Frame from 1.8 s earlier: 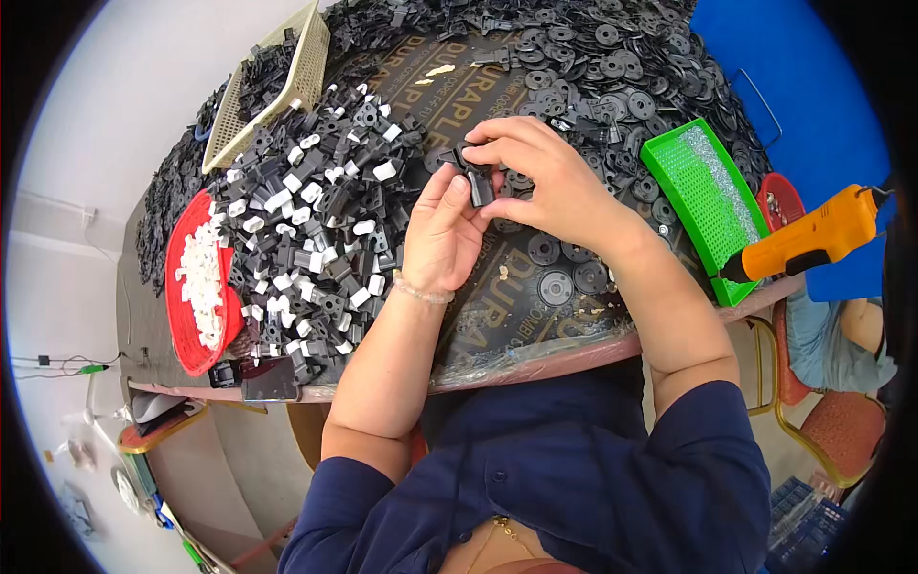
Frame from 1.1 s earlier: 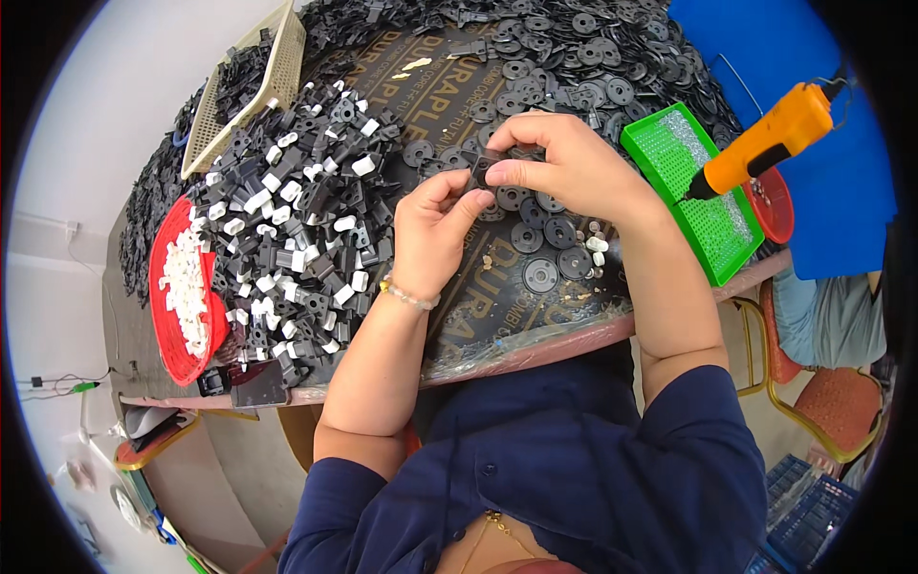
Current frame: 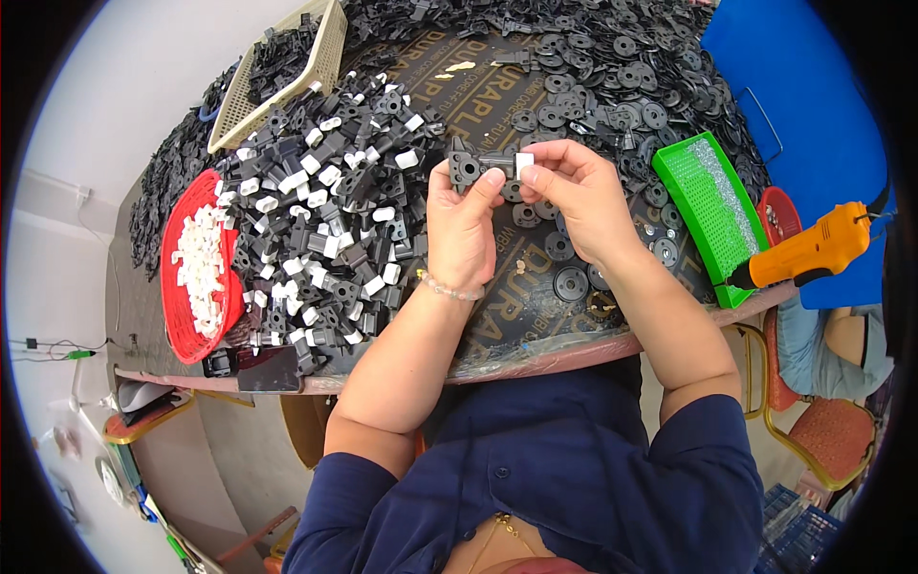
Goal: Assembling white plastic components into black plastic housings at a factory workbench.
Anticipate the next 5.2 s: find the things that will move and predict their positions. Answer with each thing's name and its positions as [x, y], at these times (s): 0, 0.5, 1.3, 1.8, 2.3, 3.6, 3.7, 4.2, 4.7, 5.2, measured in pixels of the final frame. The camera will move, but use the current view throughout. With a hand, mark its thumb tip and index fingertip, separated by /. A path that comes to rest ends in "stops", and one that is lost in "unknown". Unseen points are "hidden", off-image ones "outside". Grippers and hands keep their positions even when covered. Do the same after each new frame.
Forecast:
black plastic housing: [479, 166] [518, 173] hidden hidden hidden hidden hidden hidden hidden hidden
white plastic cap: [525, 165] [538, 206] hidden hidden hidden hidden hidden hidden hidden hidden
black plastic housing: hidden hidden hidden hidden hidden [485, 160] [484, 160] [490, 161] [505, 157] [521, 167]
black plastic housing half: hidden hidden hidden hidden hidden hidden [528, 166] [513, 154] [512, 155] hidden
left hand: [497, 171]/[471, 157] [529, 196]/[525, 153] [467, 175]/[493, 170] [447, 164]/[482, 153] [421, 158]/[422, 140] [491, 180]/[462, 138] [488, 173]/[478, 136] [482, 165]/[480, 138] [501, 175]/[506, 152] [521, 193]/[513, 182]
right hand: [525, 171]/[523, 154] [537, 225]/[521, 136] [387, 62]/[389, 54] [479, 144]/[482, 130] [486, 188]/[463, 156] [540, 167]/[512, 146] [533, 184]/[507, 162] [529, 167]/[511, 119] [527, 168]/[509, 130] [531, 158]/[526, 152]

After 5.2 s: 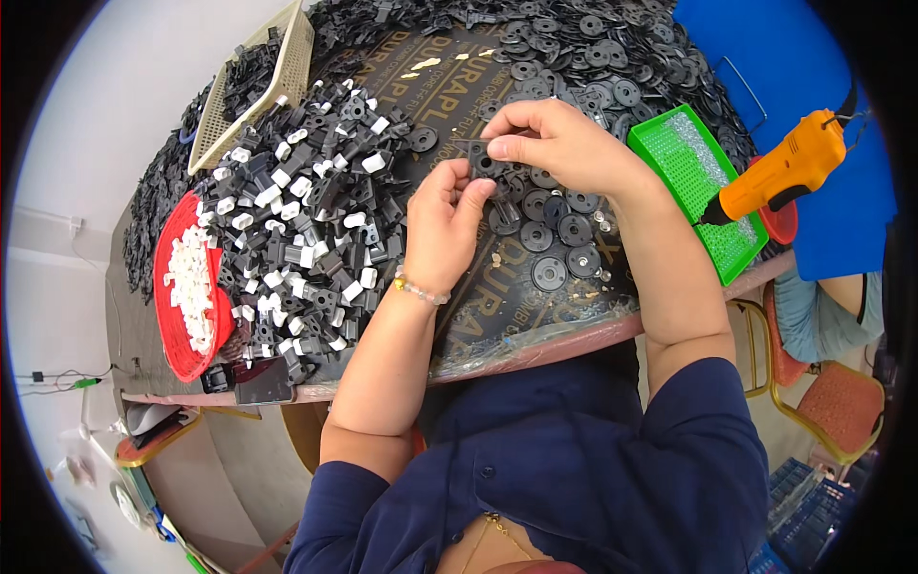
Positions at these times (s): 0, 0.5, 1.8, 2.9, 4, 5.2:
black plastic housing: [486, 159] [450, 155] [574, 181] [669, 126] [479, 160] [469, 161]
handful of white plastic caps: hidden hidden [202, 268] [171, 187] [536, 171] [536, 171]
left hand: [489, 186]/[481, 175] [466, 170]/[467, 163] [225, 272]/[207, 263] [176, 173]/[177, 164] [457, 140]/[475, 126] [467, 172]/[439, 142]
right hand: [493, 149]/[490, 144] [630, 219]/[639, 202] [566, 195]/[570, 161] [661, 131]/[665, 110] [565, 96]/[564, 94] [512, 160]/[501, 142]

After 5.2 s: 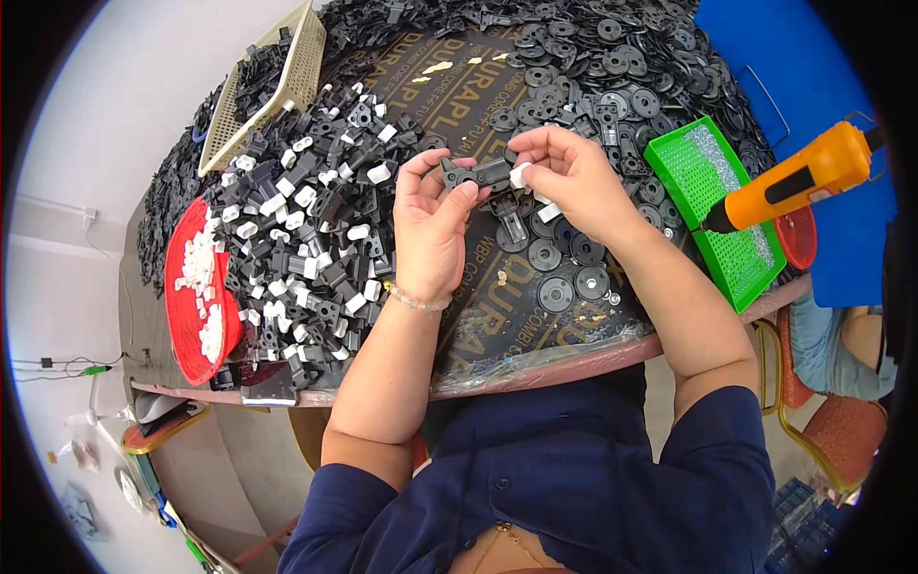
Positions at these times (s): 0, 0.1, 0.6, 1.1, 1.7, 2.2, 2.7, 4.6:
black plastic housing: [476, 174] [477, 175] [480, 180] [497, 173] hidden hidden hidden hidden
white plastic cap: [521, 175] [522, 172] [520, 173] [507, 218] hidden hidden hidden hidden
black plastic housing: hidden hidden hidden hidden hidden hidden [484, 186] [515, 182]
left hand: [473, 186]/[445, 153] [474, 186]/[446, 153] [483, 194]/[458, 158] [464, 180]/[459, 139] [459, 172]/[495, 164] [430, 169]/[429, 153] [466, 176]/[482, 161] [506, 206]/[506, 189]
right hand: [522, 173]/[512, 153] [522, 172]/[513, 152] [517, 178]/[517, 165] [492, 244]/[482, 146] [283, 212]/[280, 155] [510, 195]/[506, 157] [543, 137]/[546, 117] [537, 162]/[534, 149]

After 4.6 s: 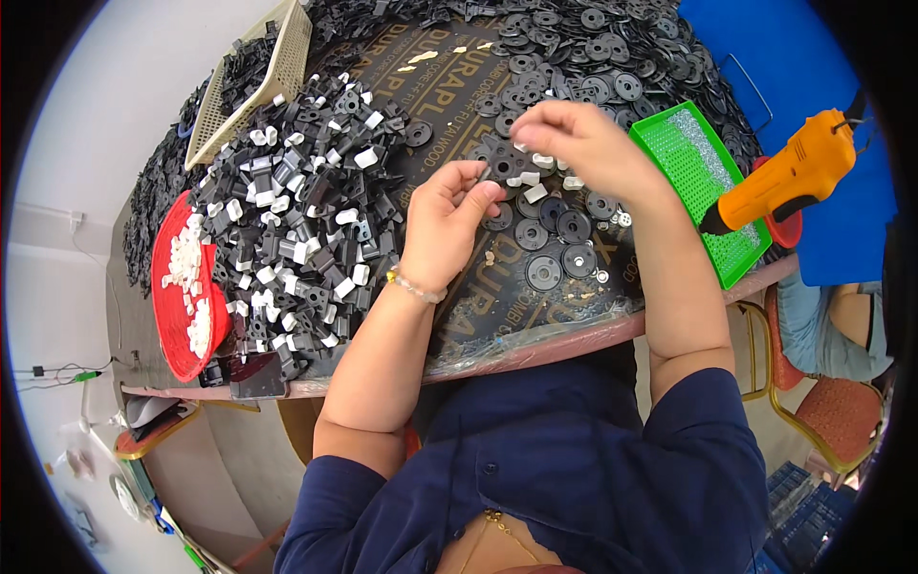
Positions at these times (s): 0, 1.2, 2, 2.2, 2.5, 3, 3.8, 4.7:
black plastic housing: [501, 164] [436, 162] [350, 107] [280, 156] hidden hidden hidden hidden
white plastic cap: hidden [477, 159] [364, 130] [289, 179] hidden hidden hidden hidden
handful of white plastic caps: hidden hidden hidden hidden [188, 296] [191, 284] [527, 188] [514, 183]
left hand: [493, 187]/[492, 171] [458, 166]/[431, 157] [302, 187]/[299, 159] [214, 233]/[178, 209] [201, 293]/[184, 277] [193, 280]/[196, 280] [549, 218]/[546, 170] [484, 177]/[474, 140]
right hand: [523, 143]/[519, 131] [476, 167]/[474, 151] [348, 158]/[351, 95] [286, 207]/[280, 121] [366, 100]/[358, 63] [592, 75]/[591, 64] [584, 86]/[583, 76] [536, 125]/[536, 108]

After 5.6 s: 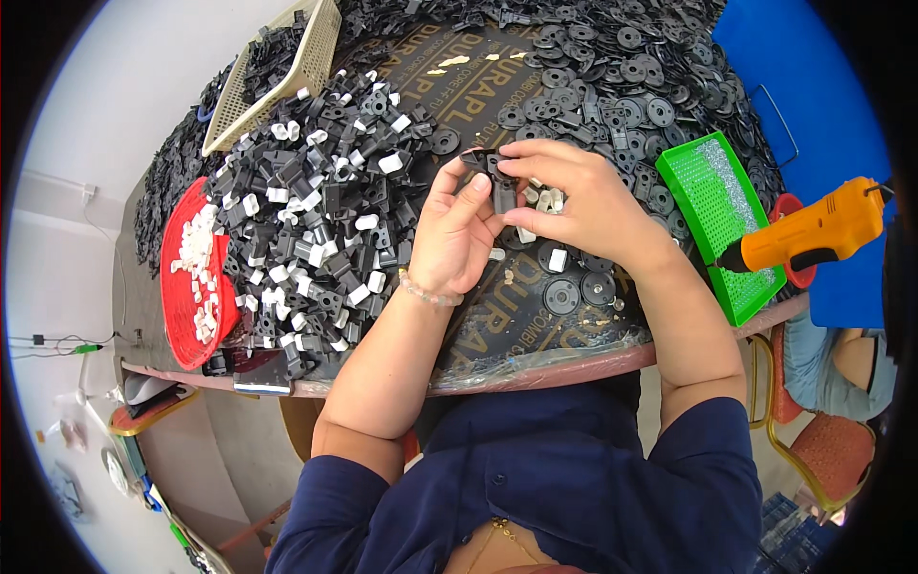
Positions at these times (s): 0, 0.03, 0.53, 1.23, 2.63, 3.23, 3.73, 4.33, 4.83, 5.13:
black plastic housing: [498, 179] [497, 179] [494, 177] [524, 182] [464, 173] [285, 165] hidden hidden hidden hidden
white plastic cap: hidden hidden hidden hidden [505, 187] [299, 186] hidden hidden hidden hidden
left hand: [479, 177]/[479, 157] [478, 176]/[479, 156] [476, 173]/[493, 152] [520, 205]/[523, 190] [490, 186]/[455, 146] [425, 167]/[474, 154] [436, 168]/[459, 154] [536, 231]/[520, 204] [509, 201]/[503, 186] [505, 197]/[502, 187]
right hand: [521, 212]/[506, 164] [521, 211]/[505, 158] [515, 213]/[500, 154] [536, 169]/[531, 161] [506, 203]/[504, 175] [299, 206]/[281, 138] [430, 82]/[418, 70] [617, 113]/[625, 102] [581, 132]/[591, 118] [587, 95]/[590, 75]

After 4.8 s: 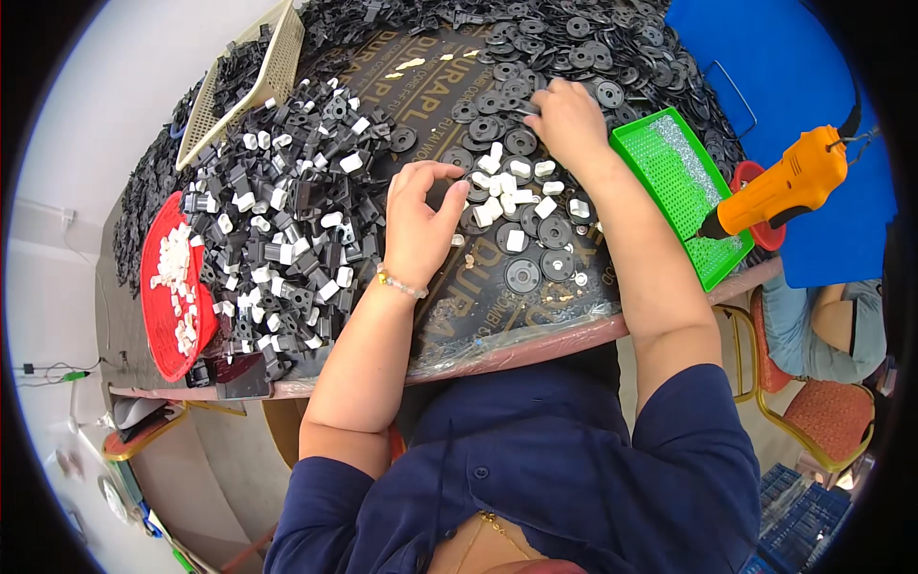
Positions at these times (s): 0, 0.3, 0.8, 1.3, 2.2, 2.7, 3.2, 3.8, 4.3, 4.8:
bunch of black plastic housing halves: hidden hidden [448, 10] [428, 58] [480, 125] hidden hidden hidden hidden hidden
black plastic housing: hidden hidden hidden hidden hidden [449, 175] [445, 170] [458, 158] [444, 150] [415, 166]
black plastic housing half: hidden hidden hidden hidden hidden [498, 160] [467, 154] [463, 153] hidden hidden
left hand: [462, 189]/[456, 175] [458, 186]/[455, 176] [466, 201]/[466, 189] [462, 193]/[463, 182] [453, 177]/[440, 143] [429, 163]/[438, 139] [436, 174]/[442, 147] [463, 184]/[470, 156] [445, 178]/[443, 168] [426, 168]/[408, 145]
right hand: [532, 120]/[540, 106] [534, 84]/[537, 65] [463, 26]/[419, 7] [443, 70]/[421, 73] [500, 138]/[494, 101] [476, 185]/[448, 124] [472, 167]/[472, 128] [467, 165]/[466, 137] [488, 142]/[490, 133] [457, 168]/[453, 158]

